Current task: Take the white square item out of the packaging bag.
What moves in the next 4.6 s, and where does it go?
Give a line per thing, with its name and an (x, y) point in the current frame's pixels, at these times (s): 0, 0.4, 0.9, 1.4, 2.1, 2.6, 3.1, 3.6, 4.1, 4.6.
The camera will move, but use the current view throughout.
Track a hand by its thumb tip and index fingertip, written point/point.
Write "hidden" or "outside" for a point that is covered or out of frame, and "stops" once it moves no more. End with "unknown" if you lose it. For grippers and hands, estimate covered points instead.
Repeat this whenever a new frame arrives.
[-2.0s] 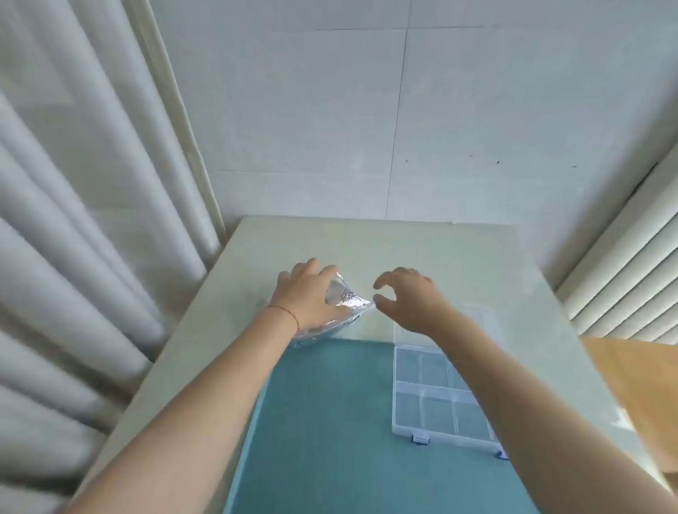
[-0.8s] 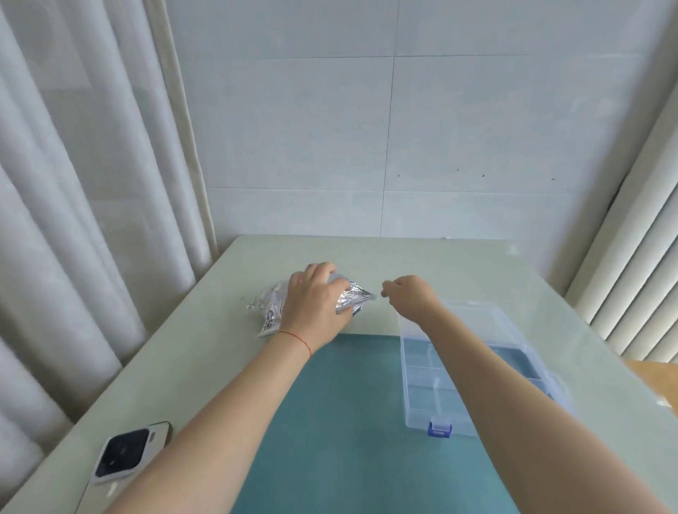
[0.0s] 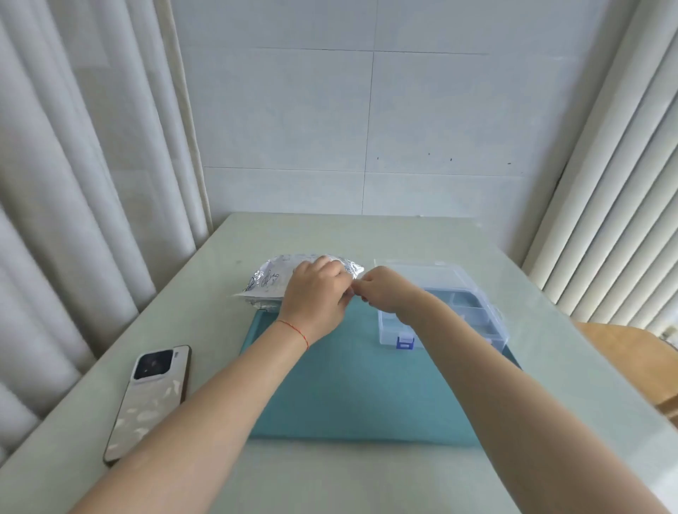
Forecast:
silver foil packaging bag: (297, 279) (303, 299) (307, 297) (315, 271) (317, 255) (320, 258) (329, 262) (331, 265) (325, 269) (313, 263)
teal tray: (371, 366) (371, 366) (376, 352) (370, 317) stops
transparent storage box: (443, 307) (443, 307) (435, 309) (422, 276) stops
thin stack of white squares: hidden hidden hidden hidden hidden hidden hidden hidden (331, 271) (385, 282)
left hand: (343, 296)/(339, 296) (332, 311)/(326, 316) (336, 312)/(330, 318) (338, 285)/(336, 291) (322, 273)/(320, 275) (281, 285)/(279, 280) (324, 254)/(317, 260) (324, 248)/(316, 257) (307, 255)/(309, 254) (369, 264)/(364, 266)
right hand: (355, 286)/(366, 297) (365, 320)/(385, 333) (379, 429)/(355, 362) (376, 368)/(352, 319) (371, 257)/(363, 259) (386, 253)/(374, 248) (388, 269)/(393, 268) (344, 259)/(350, 275) (331, 265)/(340, 271) (383, 284)/(393, 290)

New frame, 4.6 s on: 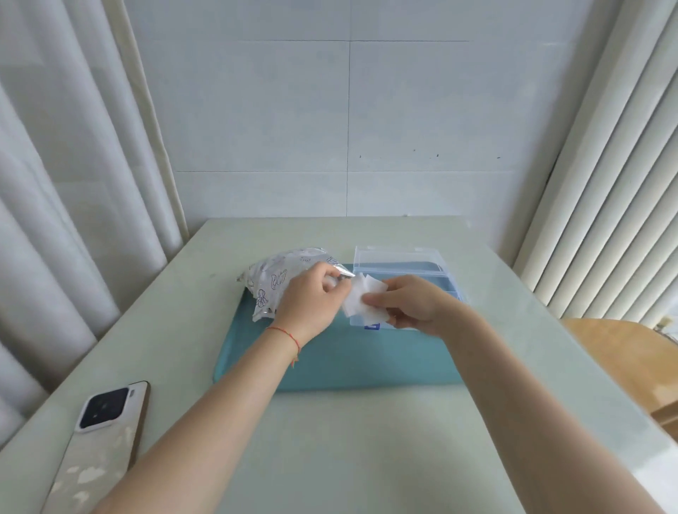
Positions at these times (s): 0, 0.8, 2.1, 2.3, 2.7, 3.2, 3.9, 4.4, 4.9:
thin stack of white squares: (366, 299) (394, 290) (399, 305) (396, 300) (395, 298) (394, 302) (382, 288) (388, 286) (396, 276)
left hand: (347, 280)/(343, 282) (372, 287)/(385, 291) (383, 288)/(386, 308) (380, 285)/(386, 302) (376, 283)/(386, 296) (377, 283)/(388, 297) (370, 279)/(385, 286) (382, 285)/(393, 289) (365, 305)/(356, 319)
right hand: (364, 301)/(375, 307) (394, 282)/(416, 290) (392, 296)/(406, 301) (390, 291)/(402, 299) (390, 290)/(404, 297) (388, 294)/(402, 303) (382, 268)/(391, 269) (380, 265)/(388, 266) (404, 274)/(413, 267)

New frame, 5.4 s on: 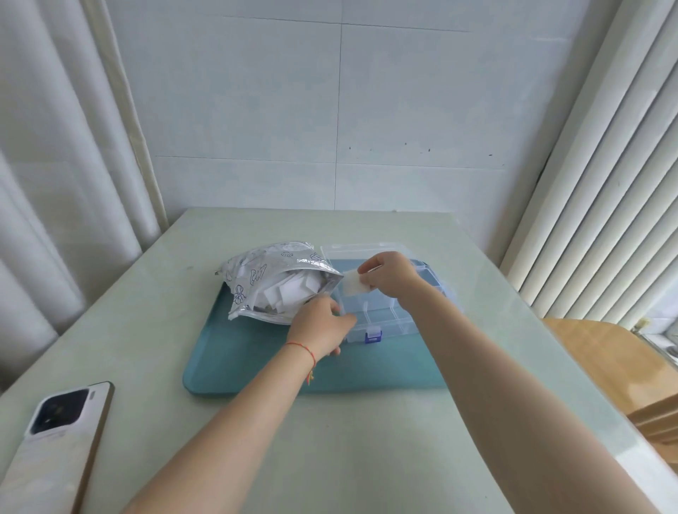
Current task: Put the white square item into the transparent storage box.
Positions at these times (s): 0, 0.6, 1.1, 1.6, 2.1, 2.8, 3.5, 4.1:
silver foil packaging bag: (275, 279) (275, 279) (275, 279) (285, 280) (274, 275) (258, 265) stops
thin stack of white squares: (356, 283) (358, 309) (358, 309) hidden hidden (352, 313) stops
thick stack of white squares: hidden hidden hidden hidden hidden (335, 250) (320, 269) (294, 293)
left hand: (349, 315)/(342, 318) (346, 329)/(346, 320) (348, 328)/(348, 317) (269, 277)/(277, 258) (259, 269)/(274, 278) (316, 242)/(325, 253) (313, 266)/(319, 267) (296, 296)/(299, 293)
right hand: (367, 278)/(362, 275) (356, 300)/(359, 297) (362, 289)/(373, 301) (322, 286)/(307, 279) (318, 280)/(303, 277) (347, 253)/(345, 258) (340, 287)/(343, 283) (341, 283)/(345, 294)

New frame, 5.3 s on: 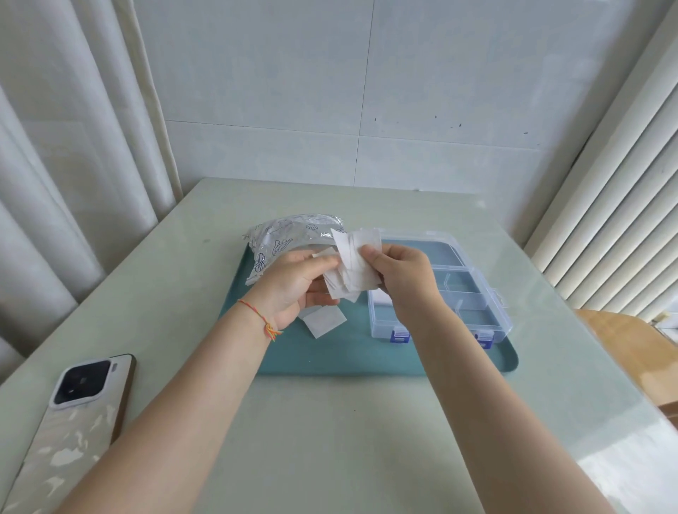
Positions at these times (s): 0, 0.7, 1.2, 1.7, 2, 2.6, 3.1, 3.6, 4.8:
thick stack of white squares: (352, 263) (341, 271) (340, 259) (341, 262) (338, 259) (339, 258) (338, 266) (339, 268) (363, 261)
left hand: (340, 258)/(344, 263) (343, 268)/(331, 276) (327, 255)/(318, 266) (331, 253)/(337, 255) (328, 255)/(335, 254) (335, 253)/(341, 251) (335, 256)/(341, 252) (336, 252)/(342, 255) (341, 273)/(350, 253)
right hand: (362, 249)/(365, 265) (343, 259)/(358, 266) (363, 246)/(361, 252) (350, 255)/(356, 251) (350, 253)/(357, 252) (356, 252)/(359, 251) (347, 266)/(351, 254) (346, 269)/(348, 262) (370, 252)/(371, 249)

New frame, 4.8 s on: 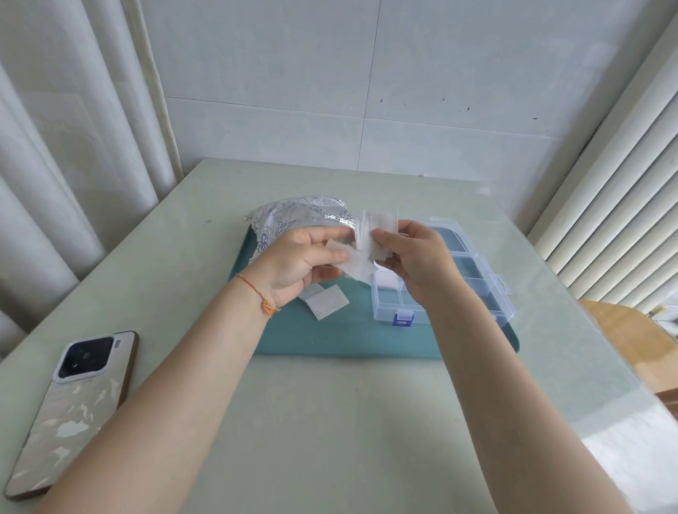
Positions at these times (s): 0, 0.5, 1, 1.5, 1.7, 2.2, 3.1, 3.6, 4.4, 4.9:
thick stack of white squares: (368, 244) (351, 252) (352, 247) (363, 235) (363, 235) (353, 236) (337, 268) (343, 261) (335, 255) (337, 265)
left hand: (346, 255)/(354, 236) (339, 247)/(343, 239) (329, 230)/(347, 232) (350, 248)/(363, 237) (338, 242)/(343, 226) (343, 214)/(352, 221) (357, 248)/(368, 238) (358, 240)/(367, 247) (356, 228)/(371, 234) (368, 245)/(370, 237)
right hand: (375, 234)/(375, 232) (350, 247)/(347, 244) (357, 245)/(349, 243) (372, 235)/(349, 231) (373, 236)/(355, 230) (359, 233)/(357, 225) (317, 291)/(322, 234) (329, 292)/(337, 198) (322, 281)/(336, 193) (324, 291)/(329, 197)

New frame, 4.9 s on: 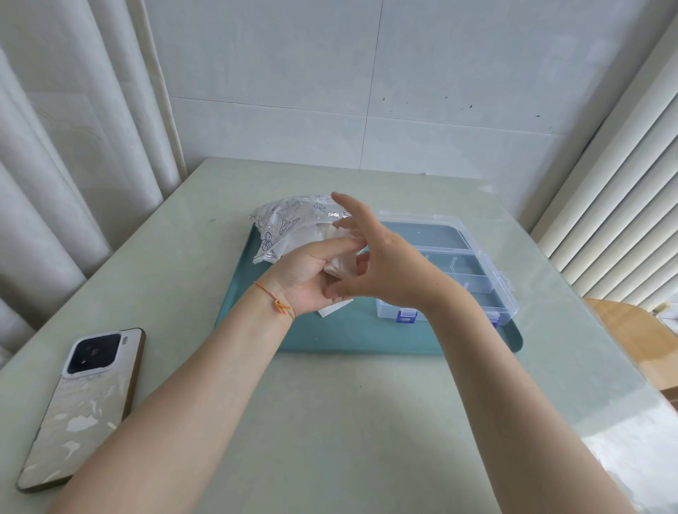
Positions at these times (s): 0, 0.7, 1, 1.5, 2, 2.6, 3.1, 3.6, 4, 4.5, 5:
thick stack of white squares: (341, 262) (337, 269) (336, 272) (347, 262) (343, 253) (393, 230) (384, 232) (364, 240) (363, 243) (387, 248) (389, 250)
left hand: (372, 242)/(374, 234) (372, 243)/(365, 237) (368, 245)/(364, 240) (372, 259)/(376, 247) (376, 277)/(382, 251) (388, 231)/(386, 237) (384, 239)/(401, 236) (358, 243)/(382, 236) (354, 247)/(378, 243) (385, 246)/(394, 242) (372, 269)/(374, 266)
right hand: (329, 288)/(332, 195) (326, 295)/(328, 199) (328, 294)/(326, 203) (322, 279)/(333, 199) (350, 245)/(345, 242) (398, 234)/(414, 221) (393, 230)/(405, 209) (354, 252)/(373, 214) (351, 257)/(368, 216) (396, 244)/(407, 232) (403, 253)/(394, 248)

